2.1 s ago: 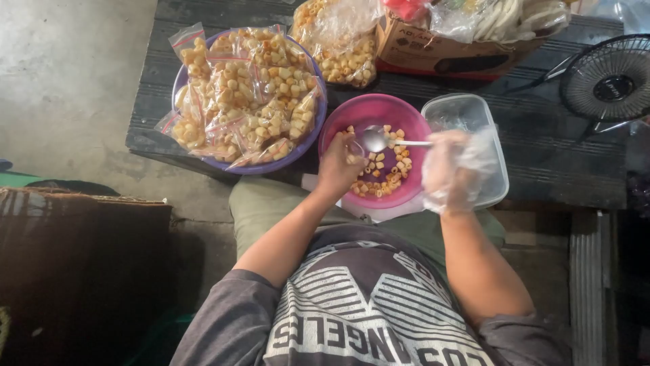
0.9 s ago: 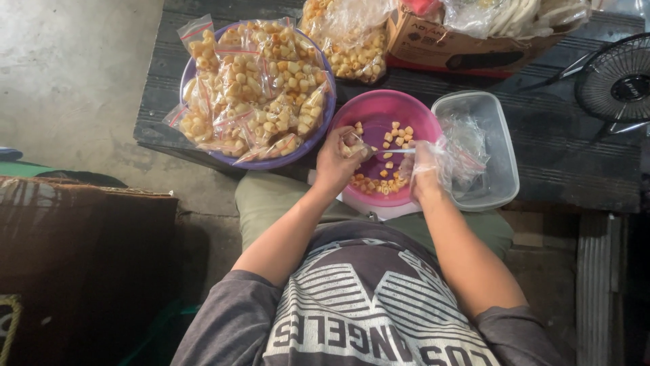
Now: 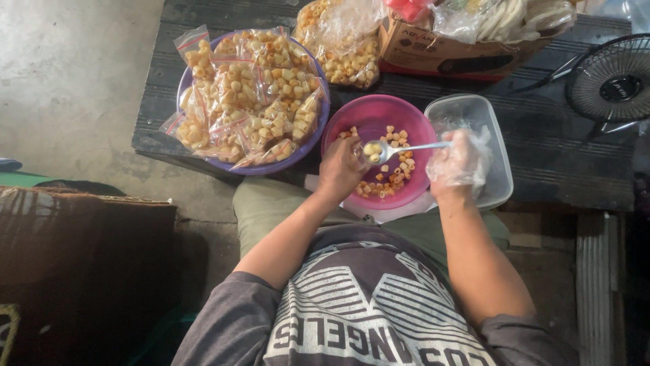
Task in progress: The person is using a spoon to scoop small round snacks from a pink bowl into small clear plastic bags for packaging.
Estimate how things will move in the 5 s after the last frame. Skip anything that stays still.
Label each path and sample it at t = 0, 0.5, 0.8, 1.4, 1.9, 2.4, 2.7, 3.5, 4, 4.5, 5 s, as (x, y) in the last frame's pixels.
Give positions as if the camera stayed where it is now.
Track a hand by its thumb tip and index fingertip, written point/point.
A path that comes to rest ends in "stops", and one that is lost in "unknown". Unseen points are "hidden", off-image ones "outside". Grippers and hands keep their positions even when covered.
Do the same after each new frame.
metal spoon: (402, 148) (383, 160) (382, 162) (390, 153) (397, 164) (404, 153) (401, 153) (411, 163) (384, 172) (390, 162) (409, 145)
small clear zip bag: (360, 156) (361, 159) (360, 161) (362, 163) (372, 182) (370, 181) (369, 180) (358, 158) (349, 150) (346, 147) (360, 156)
left hand: (369, 165)/(358, 140) (373, 168)/(363, 138) (376, 170)/(366, 142) (382, 168)/(372, 143) (388, 190)/(386, 170) (375, 157)/(378, 165) (386, 185)/(384, 168) (374, 169)/(361, 144) (366, 157)/(352, 138) (360, 155)/(346, 136) (366, 164)/(358, 143)
right hand: (462, 125)/(456, 127) (401, 163)/(396, 157) (408, 176)/(414, 166) (423, 157)/(419, 155) (428, 143)/(415, 140) (438, 122)/(427, 129) (424, 127)/(421, 134) (419, 158)/(424, 147) (395, 153)/(399, 153) (423, 144)/(418, 147) (452, 128)/(446, 133)

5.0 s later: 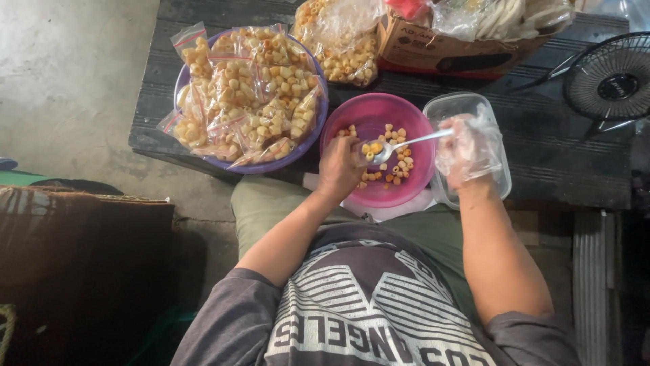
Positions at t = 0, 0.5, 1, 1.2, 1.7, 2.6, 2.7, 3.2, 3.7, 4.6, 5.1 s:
metal spoon: (408, 142) (398, 145) (387, 141) (377, 152) (393, 143) (410, 131) (397, 132) (369, 149) stops
small clear zip bag: (359, 155) (360, 158) (351, 156) (349, 152) (345, 147) (354, 150) (356, 157) (356, 160) (370, 168) (374, 167) (377, 179)
left hand: (365, 162)/(357, 142) (373, 161)/(358, 141) (345, 137)/(345, 129) (344, 136)/(339, 124) (365, 154)/(347, 126) (367, 157)/(355, 131) (362, 152)/(355, 133) (362, 150)/(357, 130) (377, 166)/(371, 133) (388, 187)/(384, 158) (380, 171)/(382, 171)
right hand: (450, 126)/(445, 131) (439, 119)/(432, 121) (414, 141)/(412, 139) (391, 142)/(391, 147) (436, 135)/(428, 135) (446, 120)/(445, 119) (429, 129)/(423, 120) (373, 178)/(373, 176) (396, 153)/(387, 143) (392, 175)/(397, 166) (399, 168)/(403, 163)

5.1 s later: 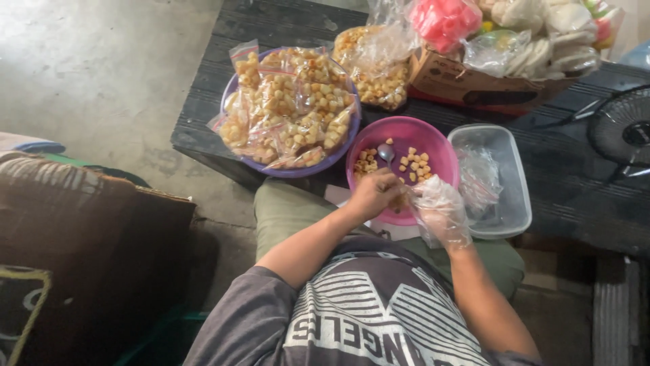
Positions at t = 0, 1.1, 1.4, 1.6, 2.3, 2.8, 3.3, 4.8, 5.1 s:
small clear zip bag: (398, 198) (318, 101) (319, 91) (324, 87) (324, 96) (317, 102) (323, 104) stops
left hand: (403, 190)/(404, 190) (303, 97)/(303, 92) (311, 78)/(314, 70) (321, 81)/(320, 68) (319, 106)/(319, 83) (303, 87)/(300, 84) (324, 76)/(319, 51) (405, 196)/(406, 183) (403, 192)/(404, 189)
right hand: (421, 190)/(425, 186) (421, 194)/(426, 178) (433, 189)/(440, 178) (453, 193)/(461, 183) (521, 196)/(528, 197) (524, 187)/(536, 190) (489, 194)/(486, 196) (397, 188)/(412, 189) (398, 188)/(412, 188)

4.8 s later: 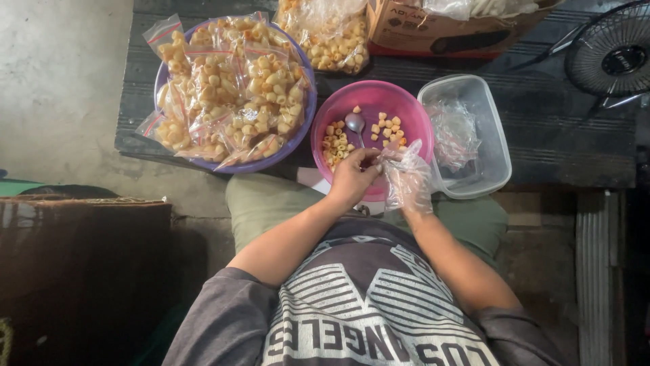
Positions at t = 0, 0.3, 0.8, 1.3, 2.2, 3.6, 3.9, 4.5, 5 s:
small clear zip bag: (383, 166) (382, 167) (381, 169) (380, 170) (383, 170) (382, 172) (380, 171) (376, 173) (368, 175)
left hand: (378, 168)/(378, 154) (376, 163)/(378, 160) (374, 162)/(378, 163) (374, 164)/(379, 164) (381, 170)/(379, 166) (378, 169)/(379, 168) (376, 172)/(375, 172) (370, 169)/(370, 172) (360, 161)/(360, 154)
right hand: (372, 157)/(388, 155) (373, 157)/(388, 154) (374, 159)/(387, 153) (375, 160)/(386, 150) (372, 162)/(378, 154) (372, 166)/(387, 157) (380, 166)/(387, 157) (380, 167)/(385, 160) (362, 180)/(367, 173)

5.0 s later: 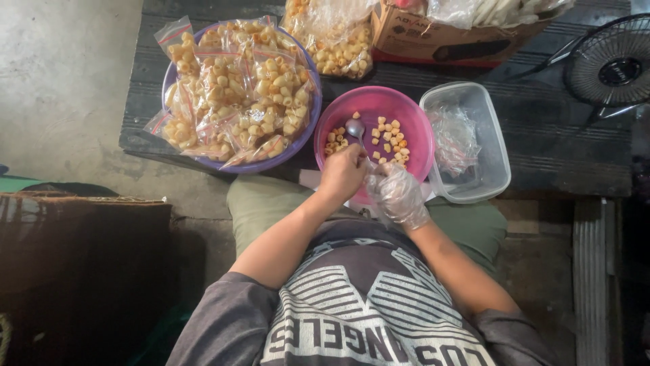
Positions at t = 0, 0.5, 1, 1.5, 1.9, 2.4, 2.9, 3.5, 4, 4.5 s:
metal spoon: (361, 140) (361, 140) (361, 140) (361, 140) (361, 140) (361, 140) (359, 140) (361, 133) (364, 157) (390, 153)
small clear zip bag: (371, 177) (375, 177) (369, 183) (369, 185) (367, 184) (368, 179) (339, 147) (329, 147) (331, 145) (344, 148)
left hand: (364, 163)/(364, 156) (369, 179)/(371, 164) (369, 178)/(373, 163) (372, 175)/(379, 166) (364, 179)/(375, 160) (369, 189)/(372, 165) (354, 148)/(338, 130) (349, 154)/(335, 134) (351, 153)/(336, 131) (355, 154)/(344, 137)
right hand: (364, 183)/(369, 175) (385, 180)/(387, 172) (382, 178)/(384, 169) (376, 180)/(379, 170) (372, 182)/(377, 171) (369, 182)/(375, 170) (358, 160)/(361, 151) (377, 159)/(375, 154) (384, 159)/(376, 139) (417, 146)/(417, 141)

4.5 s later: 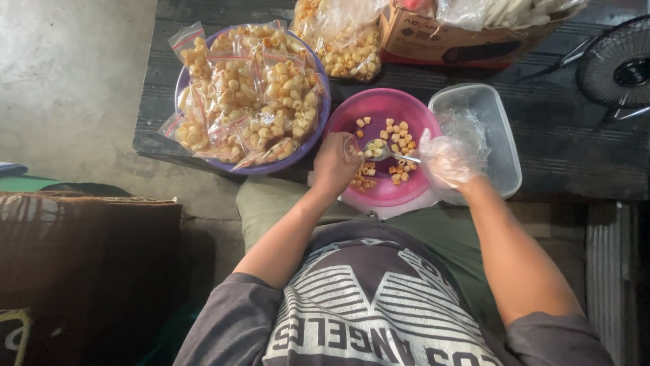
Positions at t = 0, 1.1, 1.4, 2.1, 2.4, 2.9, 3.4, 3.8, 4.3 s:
metal spoon: (397, 156) (391, 146) (390, 149) (417, 130) (405, 159) (381, 160) (396, 154) (410, 144) (403, 134)
small clear zip bag: (351, 150) (369, 154) (372, 155) (368, 151) (351, 142) (345, 144) (344, 144) (363, 152) (344, 144)
left hand: (362, 156)/(351, 139) (381, 159)/(373, 143) (386, 171)/(374, 144) (378, 161)/(368, 138) (371, 151)/(354, 123) (362, 150)/(349, 127) (361, 149)/(348, 129) (376, 158)/(365, 139) (361, 149)/(346, 132)
right hand: (425, 149)/(425, 144) (415, 131)/(406, 119) (416, 139)/(413, 131) (460, 120)/(452, 122) (439, 150)/(436, 143) (408, 147)/(407, 152) (441, 136)/(425, 139) (458, 119)/(449, 126) (428, 135)/(426, 126)

